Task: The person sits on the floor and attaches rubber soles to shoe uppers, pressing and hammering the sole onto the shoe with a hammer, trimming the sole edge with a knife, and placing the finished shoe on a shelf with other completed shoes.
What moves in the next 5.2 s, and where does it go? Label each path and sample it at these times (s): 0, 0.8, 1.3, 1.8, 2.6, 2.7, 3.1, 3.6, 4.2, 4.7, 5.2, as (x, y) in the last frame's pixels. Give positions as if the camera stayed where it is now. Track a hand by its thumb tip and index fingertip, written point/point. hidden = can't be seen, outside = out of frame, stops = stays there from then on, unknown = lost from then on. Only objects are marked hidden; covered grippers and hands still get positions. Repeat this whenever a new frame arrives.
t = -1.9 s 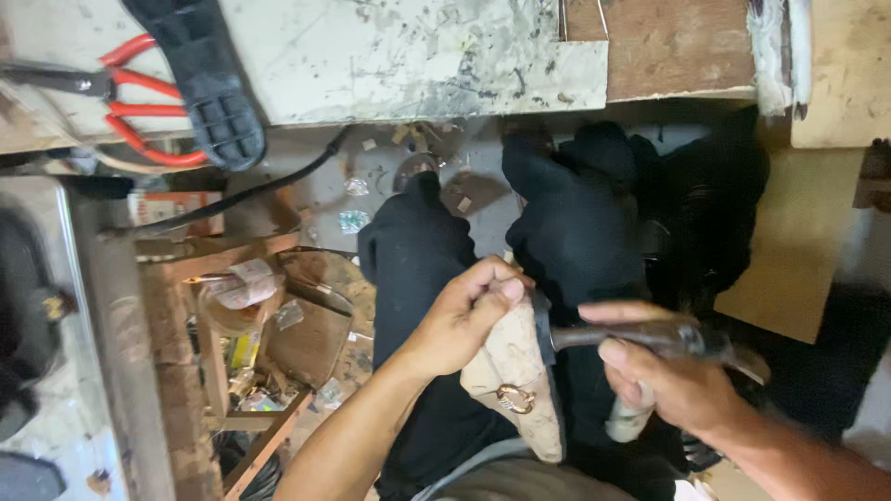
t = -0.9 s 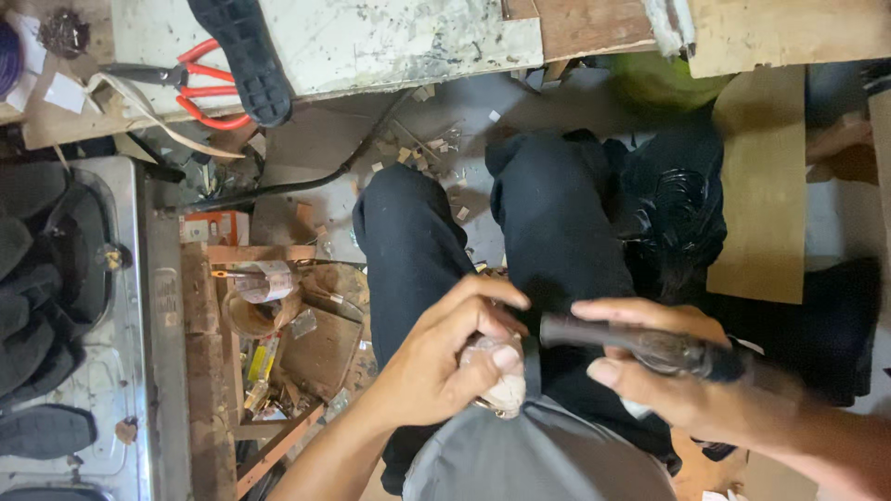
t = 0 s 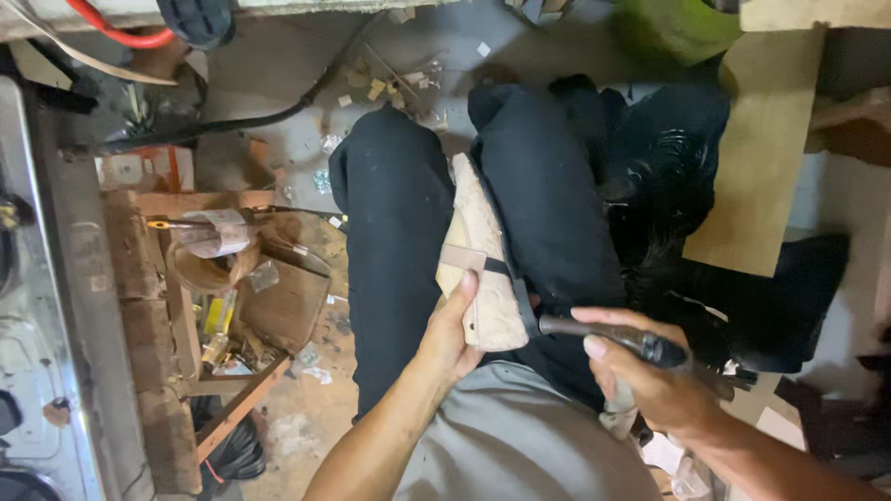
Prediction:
hammer with white-wrapped handle: (638, 351) (635, 343) (627, 319) (635, 291) (630, 321) (619, 354) (573, 346) (637, 302) (577, 266) (571, 233) (573, 226)
beige buckle shoe with black sole: (483, 262) (493, 273) (493, 279) (500, 275) (501, 263) (508, 264) (505, 216) (496, 192) (495, 189) (505, 193) (508, 193)
left hand: (470, 277)/(503, 271) (502, 317)/(504, 289) (496, 324)/(503, 298) (502, 319)/(507, 295) (505, 317)/(502, 276) (499, 333)/(505, 273) (447, 299)/(424, 214) (425, 238)/(415, 189) (425, 222)/(423, 182) (466, 256)/(454, 161) (474, 245)/(466, 149)
right hand: (590, 345)/(575, 314) (572, 350)/(558, 332) (573, 324)/(561, 299) (579, 307)/(561, 293) (584, 337)/(573, 311) (585, 363)/(572, 320) (553, 347)/(546, 297) (558, 291)/(549, 271) (550, 302)/(561, 238) (551, 263)/(554, 237) (572, 270)/(583, 254)

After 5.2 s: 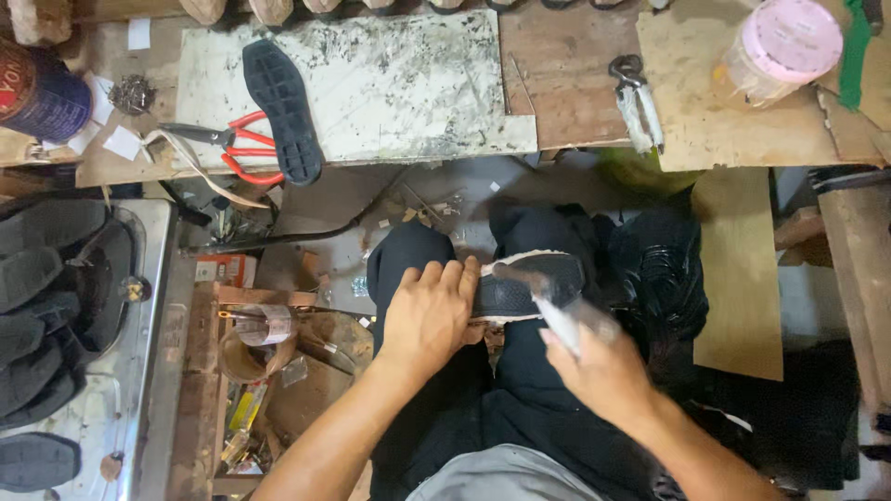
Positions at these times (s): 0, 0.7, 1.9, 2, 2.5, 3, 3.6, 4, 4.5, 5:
hammer with white-wrapped handle: (561, 317) (680, 402) (738, 474) (575, 327) (673, 324) (662, 389) (695, 440) (662, 464) (581, 335) (710, 441)
beige buckle shoe with black sole: (501, 287) (494, 285) (495, 294) (493, 293) (497, 297) (495, 295) (493, 294) (493, 296) (480, 299) (486, 283)
left hand: (476, 330)/(468, 254) (455, 323)/(465, 253) (495, 331)/(485, 253) (491, 318)/(485, 254) (499, 336)/(488, 256) (500, 337)/(485, 254) (487, 314)/(487, 250) (486, 319)/(484, 252) (447, 342)/(431, 266) (446, 323)/(415, 269)
right hand: (563, 356)/(573, 342) (608, 372)/(620, 349) (585, 378)/(598, 369) (573, 366)/(590, 349) (642, 356)/(651, 334) (605, 381)/(626, 364) (586, 392)/(595, 378) (571, 397)/(586, 368) (562, 362)/(571, 333) (615, 407)/(587, 349)

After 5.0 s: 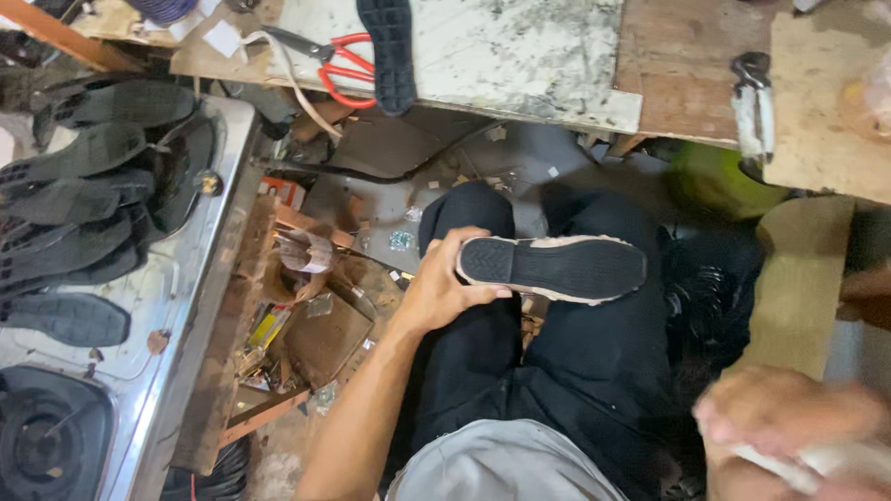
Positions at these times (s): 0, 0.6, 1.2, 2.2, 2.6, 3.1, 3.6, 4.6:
hammer with white-wrapped handle: (807, 470) (560, 299) (660, 312) outside (784, 489) (725, 248) (671, 121) (685, 129)
beige buckle shoe with black sole: (550, 267) (557, 251) (553, 255) (551, 274) (548, 274) (549, 335) (546, 362) (504, 347)
left hand: (500, 297)/(480, 237) (501, 279)/(486, 225) (504, 259)/(487, 214) (508, 287)/(496, 241) (508, 283)/(497, 243) (504, 358)/(508, 291) (500, 401)/(530, 336) (476, 365)/(495, 328)
right hand: (699, 414)/(675, 351) (558, 342)/(580, 323) (637, 362)/(648, 328) (675, 456)/(660, 430) (677, 417)/(670, 406) (704, 287)/(737, 257) (682, 169)/(705, 124) (604, 308)/(601, 272)

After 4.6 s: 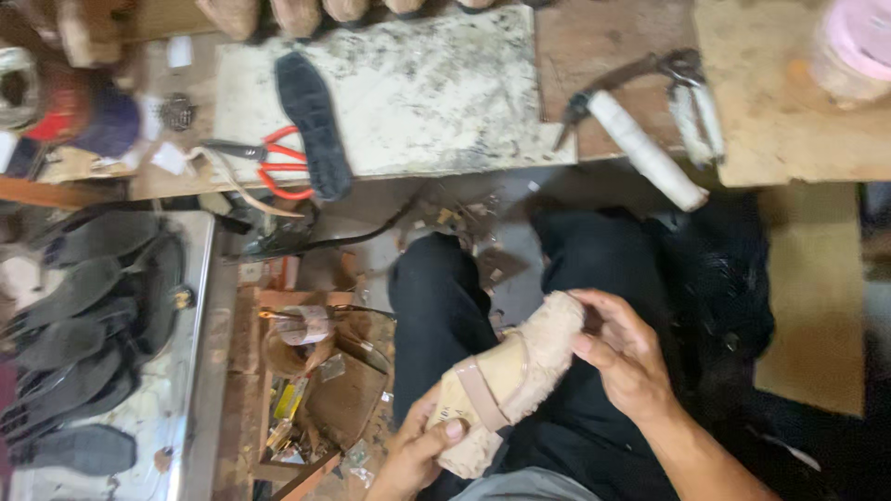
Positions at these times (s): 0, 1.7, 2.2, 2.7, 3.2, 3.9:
beige buckle shoe with black sole: (504, 383) outside outside stops
beige shoe upper on a last: hidden outside outside outside (514, 337) (540, 451)
left hand: (457, 426)/(479, 375) outside outside outside (499, 412)/(464, 341) (543, 443)/(544, 387)

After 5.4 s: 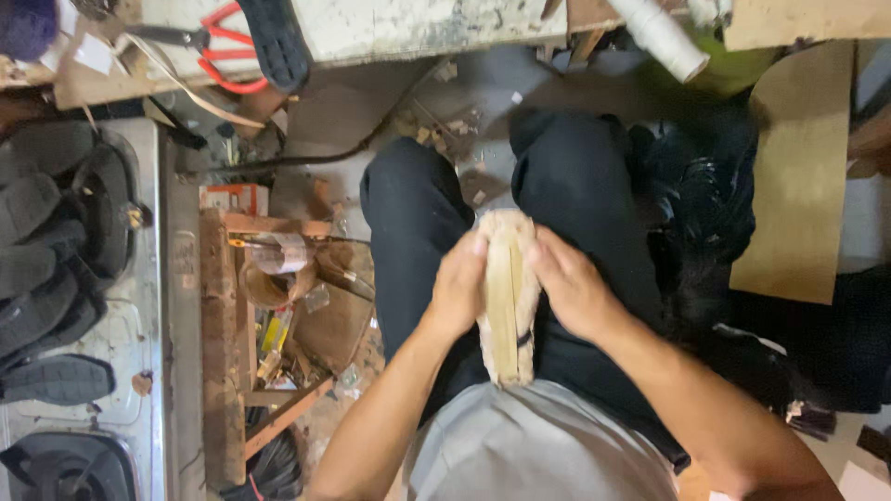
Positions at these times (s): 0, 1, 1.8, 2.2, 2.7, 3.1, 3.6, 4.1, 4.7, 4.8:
beige shoe upper on a last: (507, 296) (476, 252) (500, 267) (495, 260) (498, 289) (504, 307) (503, 309) (487, 292) (491, 296) (494, 297)
black rubber sole: (276, 31) (276, 31) (276, 31) outside (629, 209) (580, 195) (581, 197) (572, 353) (537, 331) (538, 332)
left hand: (480, 237)/(506, 230) (409, 205)/(446, 189) (469, 198)/(494, 189) (465, 197)/(490, 190) (451, 221)/(481, 209) (447, 254)/(476, 235) (466, 250)/(465, 230) (405, 268)/(475, 218) (454, 298)/(485, 236) (469, 298)/(490, 239)
right hand: (533, 250)/(521, 224) (516, 339)/(531, 282) (320, 123)/(298, 69) outside (704, 259)/(719, 231) (608, 227)/(620, 171) (587, 245)/(603, 213) (584, 357)/(571, 338) (542, 333)/(536, 332) (542, 333)/(535, 331)

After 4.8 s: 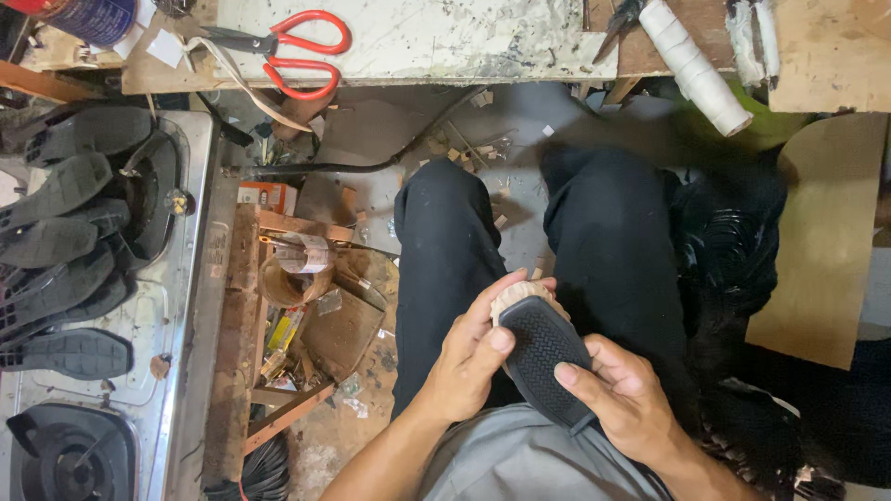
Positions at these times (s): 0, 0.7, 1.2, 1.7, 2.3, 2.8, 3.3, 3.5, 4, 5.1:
beige shoe upper on a last: (529, 331) (532, 348) (510, 369) (504, 375) (509, 387) (513, 389) (540, 282) (538, 275) (541, 269) (552, 316)
black rubber sole: (555, 369) (545, 383) (511, 395) (486, 399) (501, 421) (505, 422) (552, 317) (542, 323) (545, 311) (562, 341)
left hand: (505, 330)/(526, 273) (501, 334)/(513, 299) (491, 360)/(500, 329) (447, 360)/(449, 354) (476, 394)/(463, 367) (484, 397)/(478, 374) (528, 349)/(512, 293) (523, 340)/(518, 294) (532, 264)/(524, 245) (564, 301)/(562, 250)
right hand: (564, 371)/(556, 368) (553, 390)/(552, 388) (522, 409)/(532, 410) (531, 422)/(537, 414) (551, 428)/(561, 420) (547, 424)/(556, 413) (578, 296)/(591, 252) (562, 290)/(570, 265) (561, 269)/(570, 248) (580, 313)/(589, 290)

